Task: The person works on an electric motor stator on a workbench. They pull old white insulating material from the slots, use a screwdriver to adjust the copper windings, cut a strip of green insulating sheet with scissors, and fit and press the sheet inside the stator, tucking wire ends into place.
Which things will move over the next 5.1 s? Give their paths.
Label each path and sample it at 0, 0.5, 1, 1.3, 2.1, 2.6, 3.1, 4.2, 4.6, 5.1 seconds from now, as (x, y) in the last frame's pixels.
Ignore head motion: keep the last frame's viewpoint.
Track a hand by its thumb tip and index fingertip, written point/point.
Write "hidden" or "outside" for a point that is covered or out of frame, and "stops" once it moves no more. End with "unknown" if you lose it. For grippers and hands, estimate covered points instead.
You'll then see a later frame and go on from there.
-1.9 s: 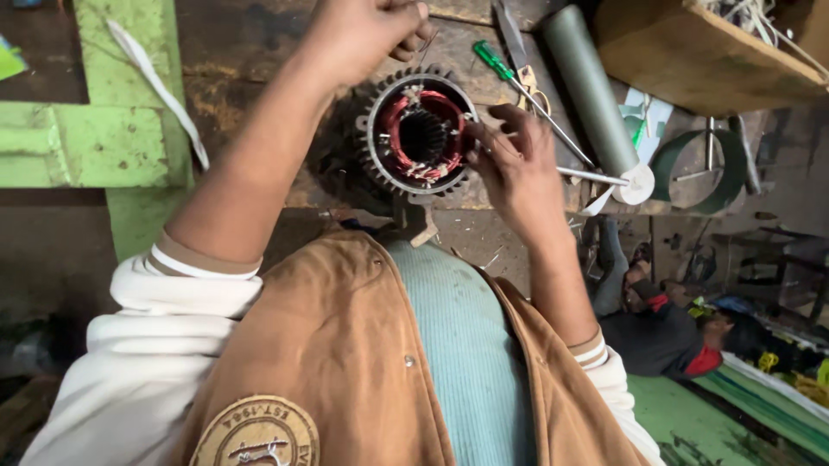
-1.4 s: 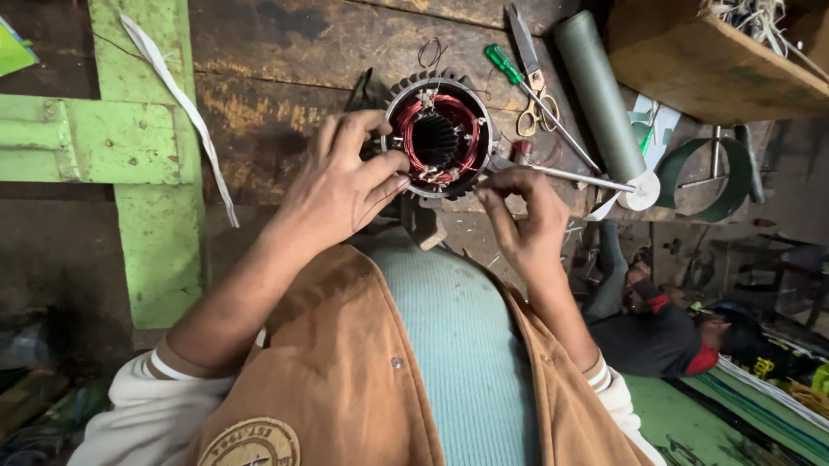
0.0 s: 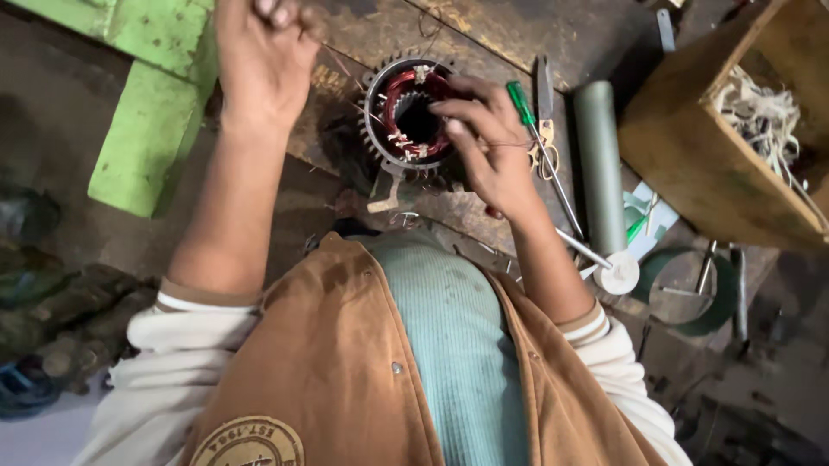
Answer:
long green-handled screwdriver: (544, 155) (544, 155) (544, 155) (544, 155) (544, 155) (544, 138) (678, 170) (607, 116) (601, 113) (565, 102)
right hand: (450, 129)/(452, 92) (458, 190)/(476, 164) (455, 200)/(476, 174) (435, 203)/(459, 156) (526, 172)/(530, 162) (560, 158)/(564, 153) (645, 159)/(661, 159) (532, 122)/(554, 125) (538, 117)/(565, 120) (469, 92)/(482, 94)

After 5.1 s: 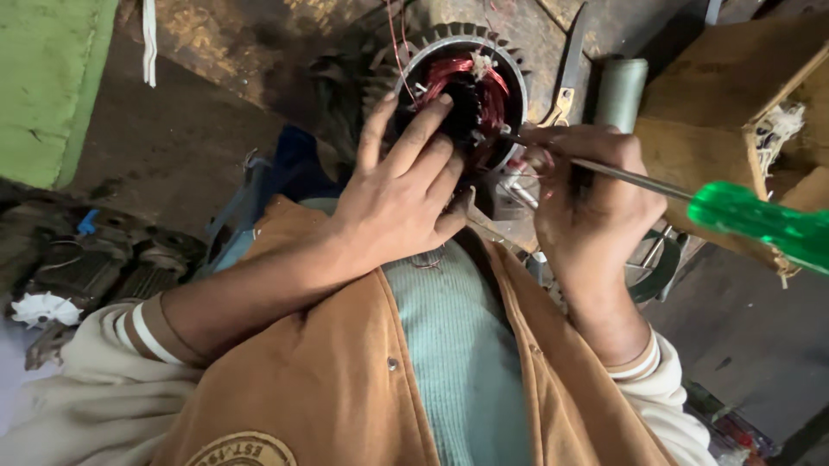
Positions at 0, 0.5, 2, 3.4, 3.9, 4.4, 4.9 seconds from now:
motor stator with copper windings: (460, 106) (461, 120) (445, 117) (444, 125) (439, 123) (436, 110) (451, 122)
long green-handled screwdriver: (667, 189) (694, 182) (270, 241) outside (497, 185) (563, 166) (588, 185)
left hand: (463, 197)/(448, 158) (464, 201)/(449, 142) (359, 132)/(382, 103) (369, 155)/(394, 138) (406, 173)/(398, 157) (387, 153)/(388, 146) (436, 210)/(432, 173)
right hand: (543, 129)/(562, 142) (611, 153)/(635, 155) (320, 148)/(332, 149) (530, 332)/(529, 332) (553, 172)/(546, 170) (602, 102)/(610, 91) (538, 211)/(572, 187)

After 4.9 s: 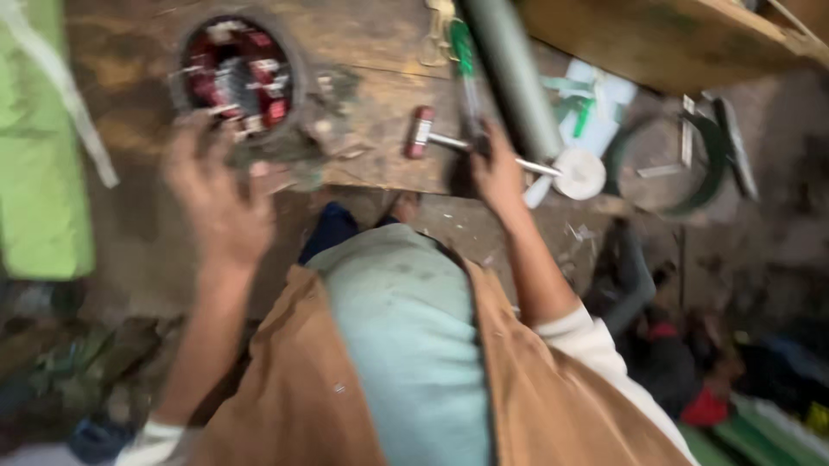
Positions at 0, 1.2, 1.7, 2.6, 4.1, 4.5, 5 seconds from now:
long green-handled screwdriver: (469, 84) (473, 136) stops
brass-handled scissors: (439, 26) (439, 26) (439, 26) (439, 26) (439, 26) (439, 26) (438, 7)
green insulating sheet strip: (667, 162) (652, 150) (475, 195) (288, 81) (523, 150) (376, 127) (339, 153)
left hand: (262, 162)/(230, 129) (475, 239)/(480, 187) (383, 229)/(409, 209) (193, 100)/(168, 75) (373, 144)/(362, 103) (318, 149)/(315, 142) (303, 169)/(314, 165)
right hand: (469, 145)/(483, 101) (612, 194)/(627, 174) (488, 216)/(528, 190) (321, 87)/(314, 60) (482, 155)/(479, 155) (450, 115)/(460, 95) (449, 22)/(448, 6)

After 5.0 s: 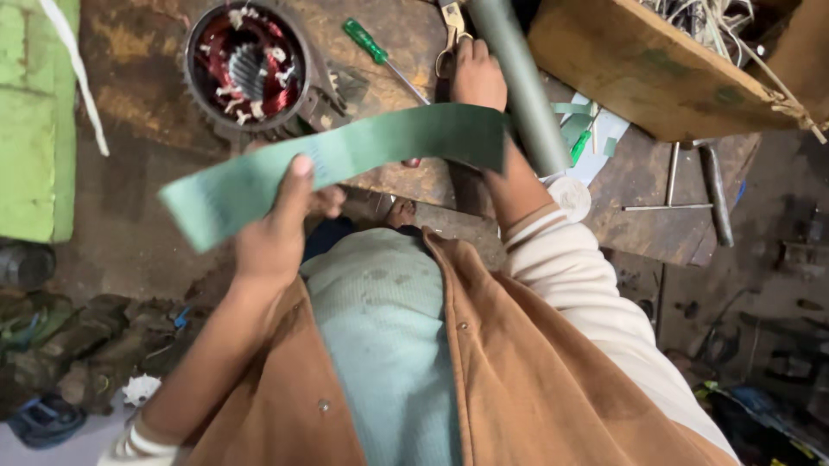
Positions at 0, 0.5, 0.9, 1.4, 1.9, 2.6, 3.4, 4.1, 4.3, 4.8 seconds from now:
brass-handled scissors: (453, 26) (468, 46) (481, 154) (497, 141) (653, 81) (578, 114) (528, 144) (499, 167) (538, 144) (588, 127)
green insulating sheet strip: (339, 153) (440, 112) (457, 69) (520, 89) (634, 21) (471, 186) (483, 123) (488, 82) (502, 106) (462, 160)
left hand: (301, 163)/(313, 162) (387, 115)/(396, 113) (397, 72)/(406, 70) (478, 77)/(483, 79) outside (485, 186)/(457, 175) (480, 125)/(480, 125) (483, 52)/(476, 26) (495, 115)/(485, 108) (448, 177)/(448, 169)
right hand: (462, 42)/(463, 27) (447, 55)/(467, 49) (450, 194)/(462, 198) (478, 211)/(463, 208) (620, 117)/(592, 114) (531, 175)/(541, 165) (462, 203)/(468, 197) (468, 266)/(447, 222) (470, 216)/(472, 196) (529, 188)/(536, 186)

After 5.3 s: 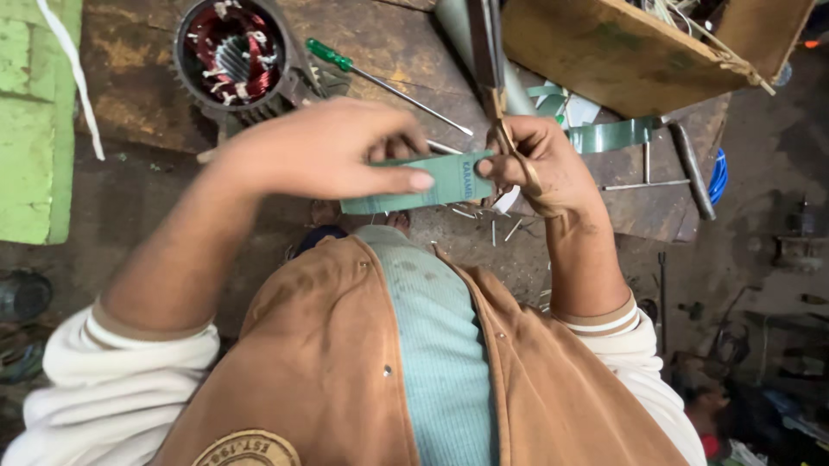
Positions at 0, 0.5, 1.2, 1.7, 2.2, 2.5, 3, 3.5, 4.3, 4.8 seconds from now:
brass-handled scissors: (494, 88) (465, 105) (486, 108) (431, 164) (430, 165) (432, 153) (446, 160) (476, 135) (453, 172) (470, 160)
green insulating sheet strip: (421, 183) (423, 109) (424, 97) (412, 38) (414, 47) (420, 52) (440, 92) (444, 141) (359, 173) (368, 109)
left hand: (415, 179)/(405, 152) (415, 93)/(417, 111) (412, 82)/(416, 104) outside/(394, 3) (392, 1)/outside (407, 23)/(418, 36) (432, 79)/(431, 93) (438, 126)/(438, 125) (380, 163)/(389, 161) (366, 88)/(366, 103)
right hand: (484, 167)/(497, 162) (427, 181)/(428, 167) (424, 181)/(433, 170) (429, 249)/(412, 221) (408, 243)/(418, 233) (409, 233)/(416, 232) (420, 217)/(422, 221) (451, 203)/(444, 211) (458, 258)/(471, 243) (454, 241)/(459, 234)

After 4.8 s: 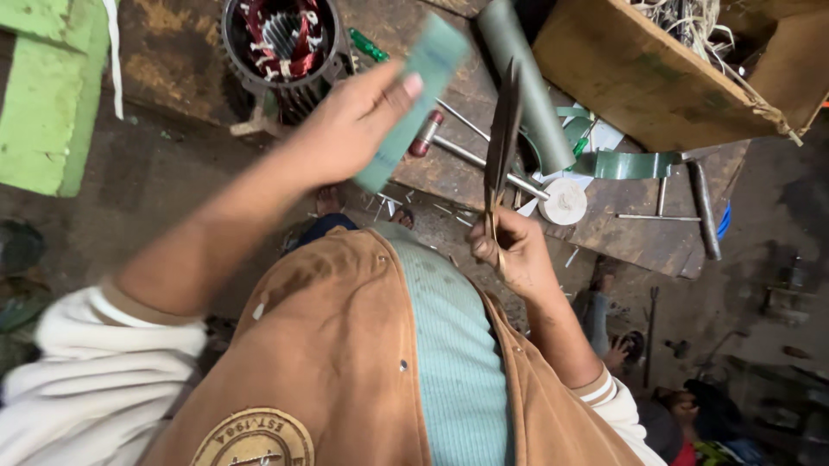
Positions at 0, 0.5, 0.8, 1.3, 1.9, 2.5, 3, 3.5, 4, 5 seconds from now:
brass-handled scissors: (497, 168) (503, 138) (507, 131) (465, 159) (526, 126) (456, 168) (460, 187) (493, 167) (537, 143) (462, 179)
green insulating sheet strip: (412, 104) (443, 119) (430, 115) (395, 94) (433, 128) (425, 136) (429, 140) (437, 141) (466, 185) (411, 194)
left hand: (416, 82)/(409, 97) (454, 112)/(456, 104) (463, 156)/(462, 171) (453, 83)/(461, 99) (464, 150)/(459, 167) (442, 130)/(443, 115) (442, 154)/(441, 130) (458, 162)/(456, 143) (449, 181)/(443, 151) (447, 148)/(436, 127)
right hand: (472, 246)/(476, 240) (452, 192)/(458, 191) (462, 195)/(467, 192) (445, 241)/(421, 217) (467, 187)/(473, 187) (430, 256)/(451, 227) (449, 247)/(478, 248) (464, 230)/(474, 234) (473, 204)/(477, 201) (444, 261)/(471, 250)

